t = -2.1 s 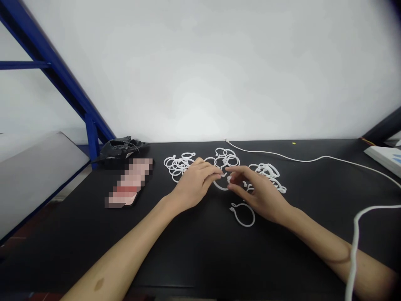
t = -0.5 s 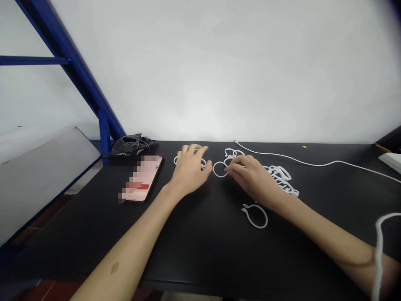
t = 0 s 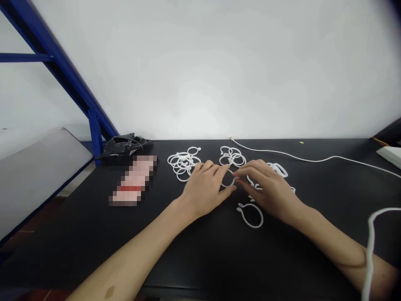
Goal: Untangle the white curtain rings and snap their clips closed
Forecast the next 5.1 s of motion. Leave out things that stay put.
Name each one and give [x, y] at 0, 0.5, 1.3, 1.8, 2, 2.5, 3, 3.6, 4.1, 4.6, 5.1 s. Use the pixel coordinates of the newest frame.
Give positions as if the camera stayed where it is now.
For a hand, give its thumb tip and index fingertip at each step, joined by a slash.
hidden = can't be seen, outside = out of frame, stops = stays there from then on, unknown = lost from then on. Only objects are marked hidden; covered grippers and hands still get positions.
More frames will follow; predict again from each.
white curtain ring: hidden hidden [231, 172] [229, 173] [231, 177] [232, 183] [228, 177] hidden hidden hidden hidden
white curtain ring: hidden hidden hidden hidden hidden hidden hidden hidden [235, 161] [228, 173] [231, 180]
left hand: [235, 186]/[230, 167] [242, 194]/[234, 180] [214, 172]/[220, 161] [228, 179]/[224, 179] [234, 188]/[228, 187] [242, 193]/[230, 179] [231, 182]/[227, 171] [194, 159]/[192, 152] [219, 173]/[224, 160] [233, 185]/[229, 161] [238, 190]/[233, 172]
right hand: [239, 180]/[233, 178] [239, 179]/[238, 184] [235, 177]/[230, 176] [241, 175]/[232, 171] [236, 179]/[234, 173] [237, 175]/[239, 180] [236, 175]/[233, 168] [239, 172]/[238, 170] [239, 170]/[236, 170] [233, 177]/[233, 179] [237, 177]/[236, 179]

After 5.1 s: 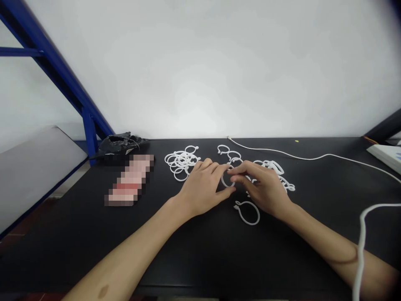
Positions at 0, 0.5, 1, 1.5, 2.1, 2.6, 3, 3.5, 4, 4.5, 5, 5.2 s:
white curtain ring: [228, 178] [215, 165] hidden hidden hidden hidden hidden hidden hidden hidden hidden hidden
white curtain ring: [223, 149] [223, 149] [225, 161] [226, 176] [222, 174] [226, 180] [229, 182] hidden hidden hidden hidden hidden
white curtain ring: hidden hidden hidden [234, 159] [234, 159] [234, 159] [234, 159] [234, 159] [225, 169] [225, 171] [226, 176] [227, 176]
left hand: [235, 188]/[230, 169] [216, 170]/[215, 156] [193, 157]/[192, 144] [233, 184]/[229, 168] [231, 171]/[228, 165] [241, 192]/[230, 175] [238, 192]/[232, 176] [200, 163]/[201, 149] [218, 168]/[222, 162] [232, 178]/[224, 180] [235, 186]/[228, 168] [237, 188]/[228, 170]
right hand: [234, 175]/[233, 177] [229, 168]/[225, 157] [217, 149]/[214, 148] [234, 174]/[231, 170] [235, 172]/[232, 171] [232, 175]/[229, 172] [234, 173]/[234, 178] [235, 169]/[235, 165] [233, 170]/[229, 171] [231, 171]/[227, 164] [234, 171]/[231, 173] [236, 170]/[232, 174]

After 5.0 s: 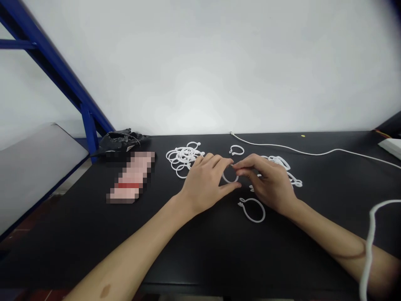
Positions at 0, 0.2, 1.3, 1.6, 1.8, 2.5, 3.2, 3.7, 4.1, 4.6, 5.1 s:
white curtain ring: [237, 150] [237, 150] [228, 160] [228, 169] [231, 173] [232, 174] hidden hidden hidden hidden hidden
white curtain ring: hidden hidden hidden hidden hidden hidden [254, 167] [234, 167] [228, 176] [232, 177] [228, 173]
left hand: [240, 183]/[232, 164] [242, 185]/[232, 167] [234, 177]/[227, 150] [237, 177]/[230, 161] [241, 185]/[231, 166] [244, 186]/[233, 167] [208, 161]/[209, 147] [222, 171]/[225, 155] [235, 182]/[230, 166] [242, 186]/[234, 170] [234, 178]/[229, 165]
right hand: [239, 168]/[236, 170] [241, 167]/[237, 171] [235, 163]/[233, 165] [236, 170]/[236, 164] [237, 171]/[235, 166] [238, 168]/[238, 169] [254, 155]/[255, 157] [245, 171]/[241, 170] [240, 175]/[231, 172] [240, 170]/[238, 174] [238, 175]/[237, 167]

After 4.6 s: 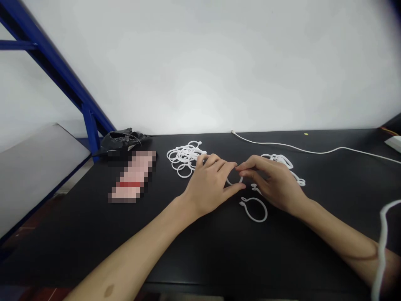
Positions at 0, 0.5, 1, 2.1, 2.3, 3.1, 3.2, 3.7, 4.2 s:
white curtain ring: [256, 209] [256, 209] [252, 202] [240, 177] [241, 176] [238, 176] [238, 177] hidden hidden
white curtain ring: [264, 190] [264, 190] [264, 190] [264, 190] [264, 190] [264, 190] [264, 190] [263, 187] [239, 176]
left hand: [245, 185]/[236, 169] [236, 178]/[231, 165] [221, 171]/[228, 158] [246, 185]/[240, 163] [245, 186]/[241, 165] [250, 188]/[239, 166] [249, 187]/[239, 168] [214, 172]/[218, 154] [242, 185]/[242, 163]
right hand: [242, 170]/[241, 173] [240, 174]/[240, 166] [240, 192]/[243, 194] [242, 168]/[242, 170] [243, 167]/[242, 167] [243, 170]/[246, 174] [243, 170]/[246, 175] [250, 190]/[254, 185] [246, 170]/[242, 167]

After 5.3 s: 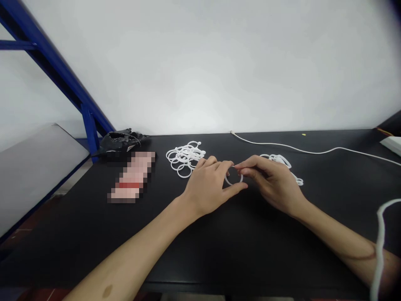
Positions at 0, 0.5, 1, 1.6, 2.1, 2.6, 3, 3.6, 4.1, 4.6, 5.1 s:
white curtain ring: [234, 176] [226, 168] [215, 167] hidden hidden hidden hidden hidden hidden hidden hidden
white curtain ring: hidden hidden [267, 162] [244, 171] [238, 179] [237, 180] [215, 166] hidden hidden hidden hidden
white curtain ring: hidden hidden hidden hidden hidden hidden hidden [262, 156] [239, 177] [224, 166] [225, 161]
white curtain ring: hidden hidden hidden hidden hidden hidden hidden [269, 167] [251, 177] [247, 173] [250, 172]
white curtain ring: hidden hidden [282, 184] [282, 184] [282, 184] [282, 184] [282, 184] [268, 185] [262, 188] [259, 190] [259, 190]
left hand: [246, 185]/[234, 167] [234, 174]/[227, 157] [209, 162]/[210, 149] [242, 179]/[237, 159] [249, 186]/[239, 163] [246, 186]/[240, 160] [219, 164]/[218, 151] [224, 167]/[225, 156] [245, 187]/[244, 164] [227, 174]/[228, 160] [226, 169]/[223, 154]
right hand: [243, 167]/[237, 169] [251, 158]/[245, 152] [269, 158]/[272, 160] [250, 160]/[249, 161] [244, 169]/[241, 169] [242, 167]/[242, 173] [275, 145]/[277, 151] [267, 151]/[265, 153] [242, 167]/[246, 168] [241, 177]/[242, 177] [245, 170]/[245, 166]

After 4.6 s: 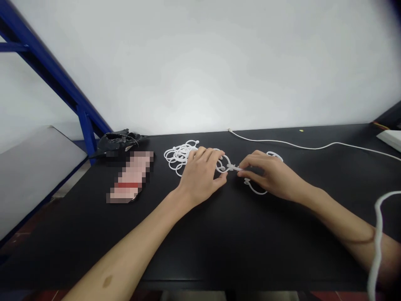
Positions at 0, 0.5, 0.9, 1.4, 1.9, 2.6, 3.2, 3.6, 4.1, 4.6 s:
white curtain ring: [222, 164] [223, 158] [230, 169] [230, 171] hidden hidden hidden hidden hidden hidden
white curtain ring: [245, 170] [248, 169] [247, 171] [247, 171] [243, 170] [236, 175] [230, 170] [232, 170] stops
left hand: [225, 171]/[226, 158] [224, 166]/[221, 152] [240, 179]/[232, 157] [239, 178]/[231, 164] [205, 160]/[208, 143] [236, 185]/[232, 179] [239, 176]/[230, 161] [243, 178]/[234, 161] [247, 180]/[235, 165] [241, 173]/[238, 163]
right hand: [239, 174]/[241, 174] [243, 167]/[243, 163] [242, 167]/[242, 169] [242, 165]/[241, 165] [239, 174]/[243, 162] [244, 166]/[242, 168] [241, 165]/[240, 165] [243, 165]/[240, 165] [243, 162]/[247, 168] [245, 163]/[250, 169]

